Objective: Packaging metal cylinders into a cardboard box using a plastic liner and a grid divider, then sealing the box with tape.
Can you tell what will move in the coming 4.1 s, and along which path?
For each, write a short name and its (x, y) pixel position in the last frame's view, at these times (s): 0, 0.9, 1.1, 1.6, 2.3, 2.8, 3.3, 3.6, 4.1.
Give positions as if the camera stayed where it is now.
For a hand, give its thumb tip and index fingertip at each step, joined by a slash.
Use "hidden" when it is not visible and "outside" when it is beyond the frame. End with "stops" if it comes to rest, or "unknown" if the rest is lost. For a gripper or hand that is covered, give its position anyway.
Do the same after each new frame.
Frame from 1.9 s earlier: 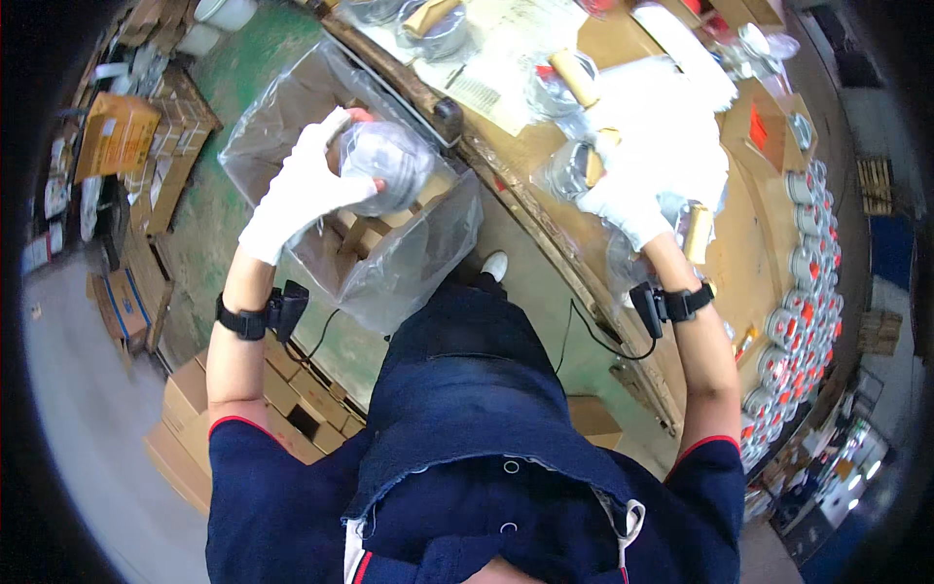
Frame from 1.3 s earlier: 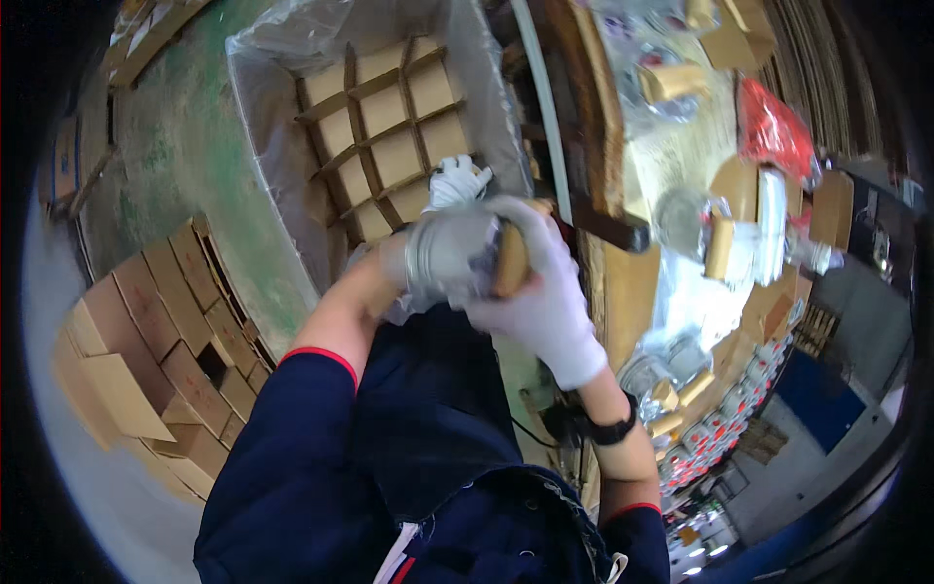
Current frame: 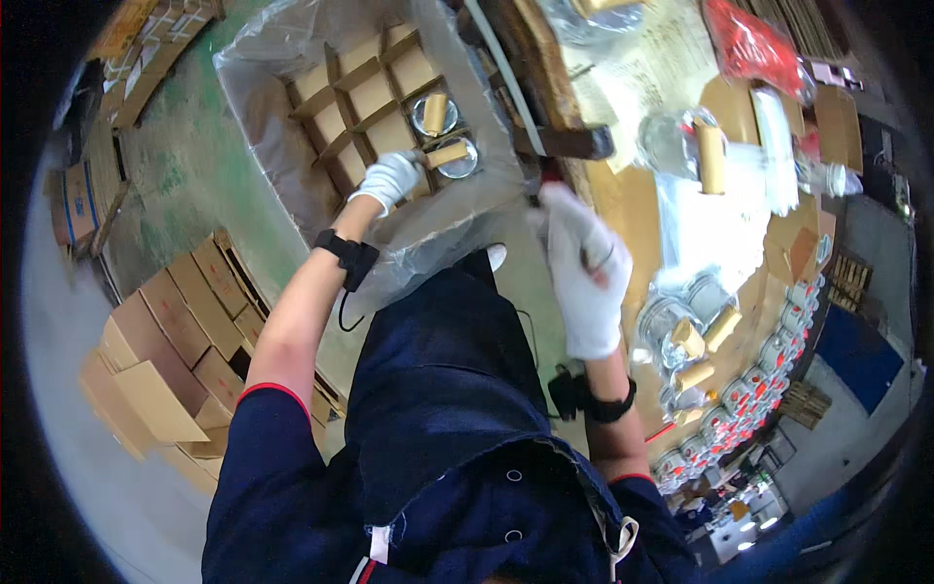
bagged metal piston with brown roll: (682, 147) (687, 154) (697, 185) (395, 180) (409, 177) (419, 184) (414, 181) stops
bagged metal piston with brown roll: (670, 331) (670, 331) (665, 327) (663, 335) (631, 345) (389, 145) stops
left hand: (420, 164)/(418, 162) (695, 162)/(712, 138) (698, 189)/(722, 132) (400, 159)/(399, 152) (406, 185)/(400, 165) (412, 182)/(415, 156) (410, 203)/(407, 201) (433, 226)/(428, 214) (729, 346)/(745, 328)
right hand: (552, 221)/(551, 193) (660, 339)/(689, 299) (652, 338)/(675, 291) (660, 353)/(676, 310) (639, 352)/(661, 312) (384, 148)/(395, 115) (387, 170)/(389, 147) (463, 247)/(466, 229) (683, 379)/(718, 380)

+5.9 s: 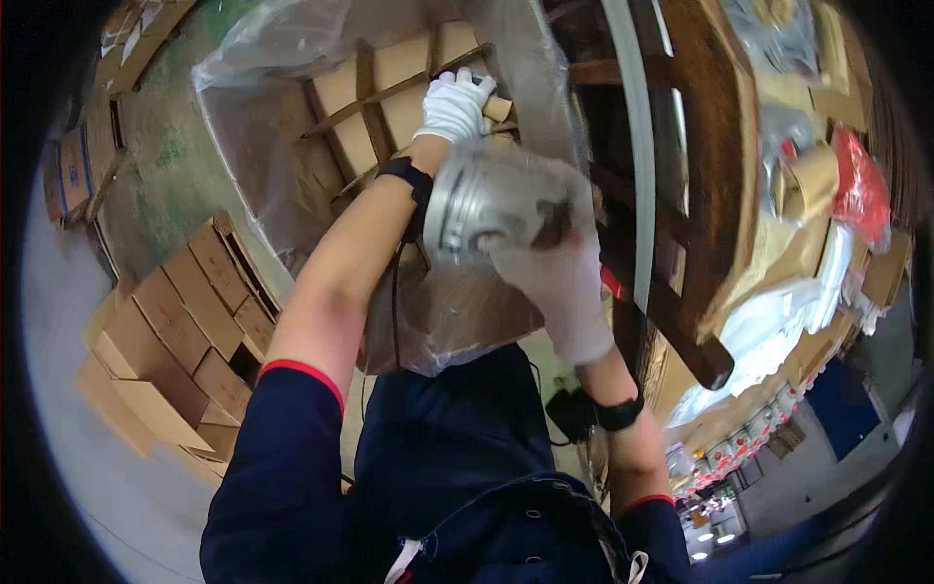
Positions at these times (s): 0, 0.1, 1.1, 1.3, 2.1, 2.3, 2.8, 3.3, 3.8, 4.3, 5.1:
bagged metal piston with brown roll: (489, 109) (491, 106) hidden hidden (472, 101) stops
bagged metal piston with brown roll: (493, 204) (484, 170) (463, 61) (460, 47) stops
bagged metal piston with brown roll: (795, 178) (795, 178) (795, 178) (795, 178) (767, 287) (516, 297) (393, 122) (408, 121) stops
bagged metal piston with brown roll: (676, 469) (676, 469) (676, 469) (676, 469) (673, 457) (668, 457) (609, 442) (422, 43) (393, 57) stops
bagged metal piston with brown roll: (795, 33) (795, 33) (795, 33) (795, 33) (795, 33) (795, 33) (795, 33) (795, 33) (795, 33) (795, 33) (770, 6)
left hand: (485, 119)/(490, 87) (489, 114)/(493, 85) (510, 44)/(523, 29) (785, 211)/(828, 184) (819, 281)/(847, 126) (513, 259)/(499, 174) (384, 103)/(353, 86) (408, 109)/(399, 96) (343, 102)/(347, 88) outside unknown
right hand: (486, 245)/(534, 176) (476, 194)/(526, 133) (439, 125)/(457, 90) (450, 320)/(447, 300) (664, 462)/(690, 452) (663, 464)/(685, 453) (618, 469)/(645, 399) (401, 62)/(444, 25) (383, 89)/(389, 41) (669, 411)/(654, 345) (775, 27)/outside

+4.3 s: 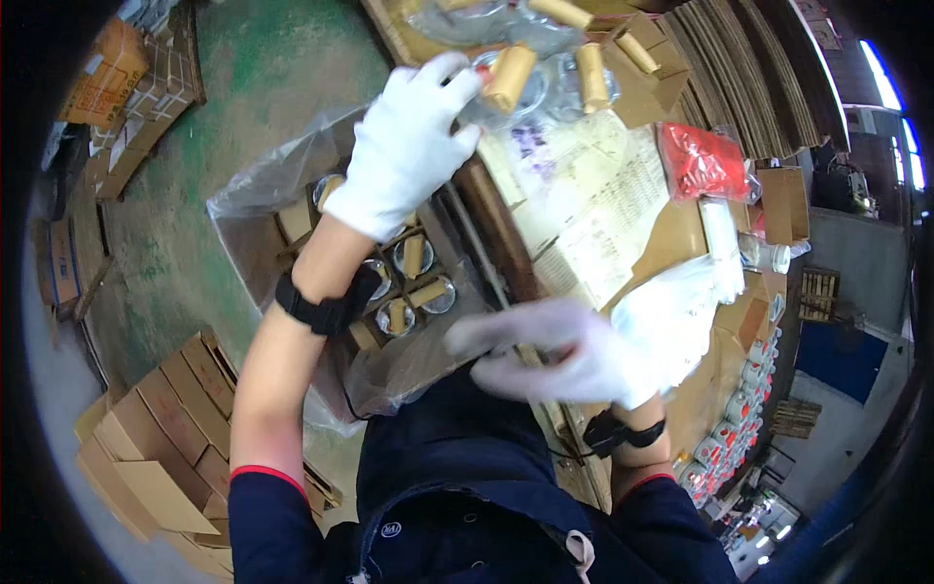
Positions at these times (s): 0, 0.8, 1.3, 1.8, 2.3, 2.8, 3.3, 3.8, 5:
bagged metal piston with brown roll: (506, 82) (517, 89) (350, 348) (378, 344) (359, 339) stops
bagged metal piston with brown roll: (581, 80) (565, 71) (514, 283) (330, 303) stops
bagged metal piston with brown roll: (460, 15) (460, 15) (460, 15) (460, 15) (460, 15) (460, 15) (464, 24) (243, 205) (319, 257)
bagged metal piston with brown roll: (552, 22) (552, 22) (552, 22) (552, 22) (552, 22) (552, 22) (541, 22) (538, 27) (292, 204)
left hand: (462, 119)/(472, 80) (515, 124)/(489, 8) (368, 346)/(355, 321) (399, 327)/(389, 310) (354, 399)/(349, 382) (411, 84)/(411, 39) (501, 9)/outside (225, 199)/(227, 165) (369, 350)/(370, 342)
right hand: (490, 349)/(475, 318) (566, 86)/(556, 55) (557, 270)/(551, 215) (336, 308)/(332, 272) (336, 308)/(320, 295) (441, 338)/(415, 307) (533, 10)/(557, 0) outside (282, 196)/(298, 174)

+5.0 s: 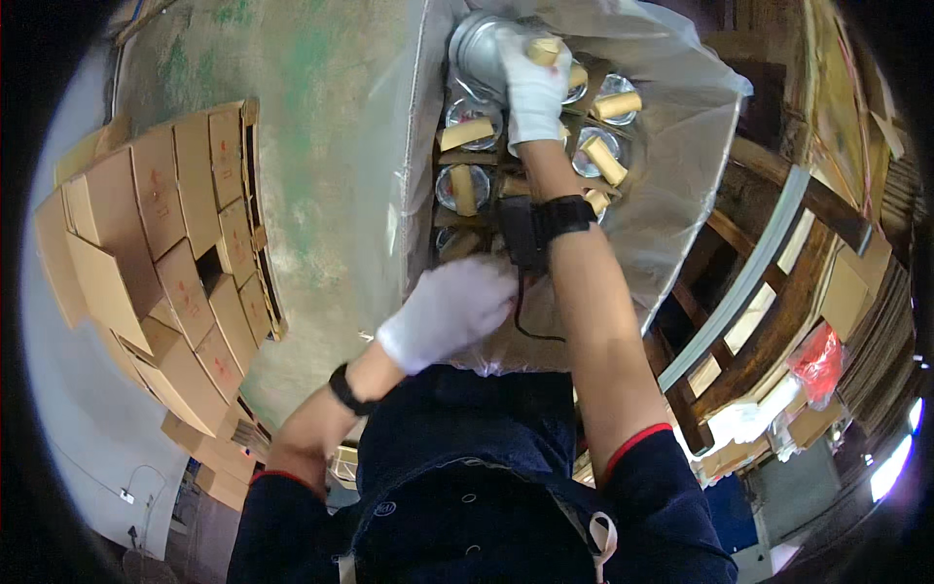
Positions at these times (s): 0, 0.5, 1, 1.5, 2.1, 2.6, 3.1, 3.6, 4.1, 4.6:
bagged metal piston with brown roll: (496, 55) (458, 66) (458, 66) (458, 66) (458, 66) (458, 66) hidden hidden hidden hidden
clear plastic liner: (547, 175) (547, 175) (518, 222) (505, 239) (528, 203) (534, 179) (556, 167) (531, 161) (562, 188) (551, 151)
left hand: (492, 303)/(498, 293) (343, 267)/(345, 256) (402, 345)/(397, 324) (558, 256)/(576, 254) (609, 181)/(614, 194) (385, 52)/(400, 75) (500, 135)/(523, 118) (628, 98)/(630, 74) (532, 242)/(569, 254) (523, 201)/(550, 207)
right hand: (498, 38)/(529, 29) (457, 85)/(484, 56) (609, 310)/(613, 292) (502, 412)/(493, 393) (442, 267)/(476, 267) (516, 266)/(475, 241) (531, 214)/(506, 197) (577, 186)/(566, 184) (602, 411)/(598, 396) (475, 328)/(469, 317)

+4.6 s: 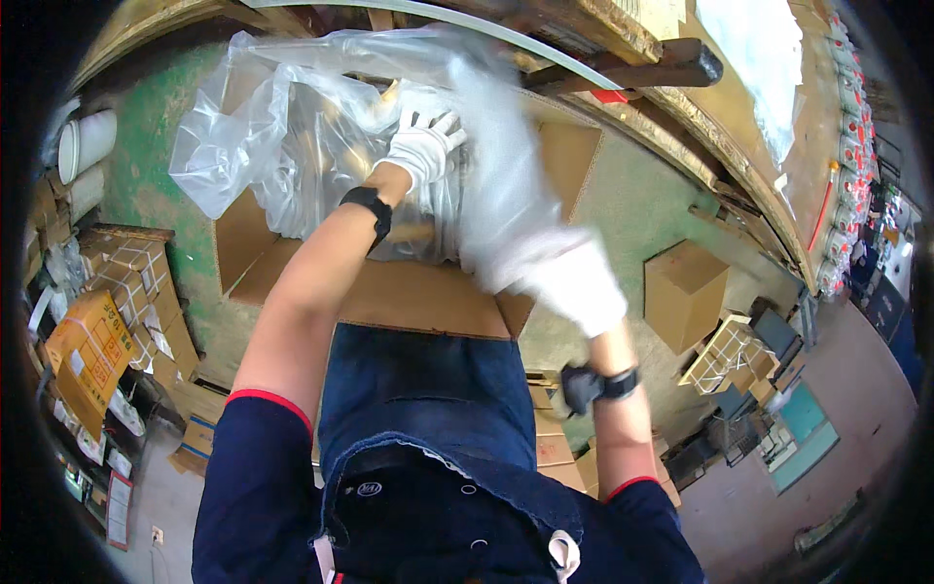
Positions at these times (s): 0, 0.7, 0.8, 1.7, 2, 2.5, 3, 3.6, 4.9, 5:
clear plastic liner: (372, 153) (364, 147) (355, 144) (413, 172) stops
flat cardboard sheet: hidden hidden hidden hidden hidden hidden hidden hidden (608, 393) (564, 377)
left hand: (445, 158)/(459, 129) (232, 92)/(251, 86) (230, 70)/(244, 64) (453, 313)/(446, 303) (437, 310)/(429, 309) (785, 295)/(773, 265) unknown
right hand: (514, 269)/(512, 263) (398, 123)/(427, 124) (395, 130)/(415, 140) (413, 241)/(421, 210) (431, 299)/(436, 285) (722, 301)/(708, 279) (753, 260)/(743, 239) (785, 192)/(773, 177) (685, 336)/(657, 322) (648, 324)/(620, 314)

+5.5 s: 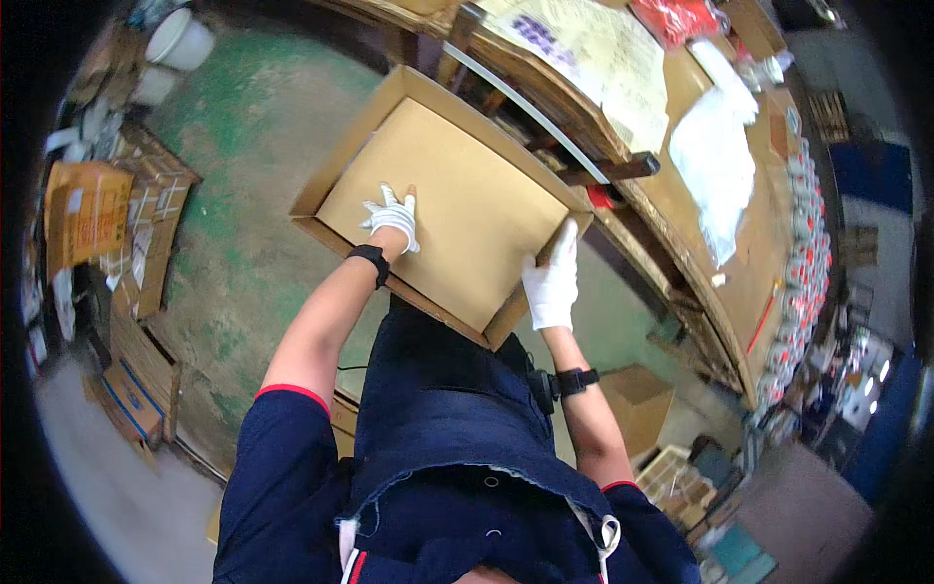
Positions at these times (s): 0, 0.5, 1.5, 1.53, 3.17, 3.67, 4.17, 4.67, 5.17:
large cardboard box: (441, 209) (441, 209) (450, 204) (448, 206) (439, 211) (442, 208) (430, 213) (446, 227) (436, 227)
flat cardboard sheet: (442, 209) (444, 207) (473, 166) (473, 166) hidden hidden hidden hidden hidden
red tape dispenser: (600, 196) (600, 196) hidden hidden (587, 218) (490, 237) (467, 220) (401, 167) (548, 297)
left hand: (418, 252)/(411, 191) (407, 244)/(402, 196) (398, 231)/(392, 177) (400, 236)/(395, 182) (439, 174)/(429, 146) (439, 160)/(433, 140) (430, 207)/(431, 210) (358, 154)/(341, 146) (509, 287)/(521, 267)
right hand: (520, 260)/(555, 228) (477, 262)/(488, 228) (429, 197)/(437, 170) (429, 197)/(437, 169) (594, 231)/(604, 234) (490, 264)/(501, 266) (477, 258)/(488, 259) (389, 178)/(409, 195) (544, 311)/(562, 319)

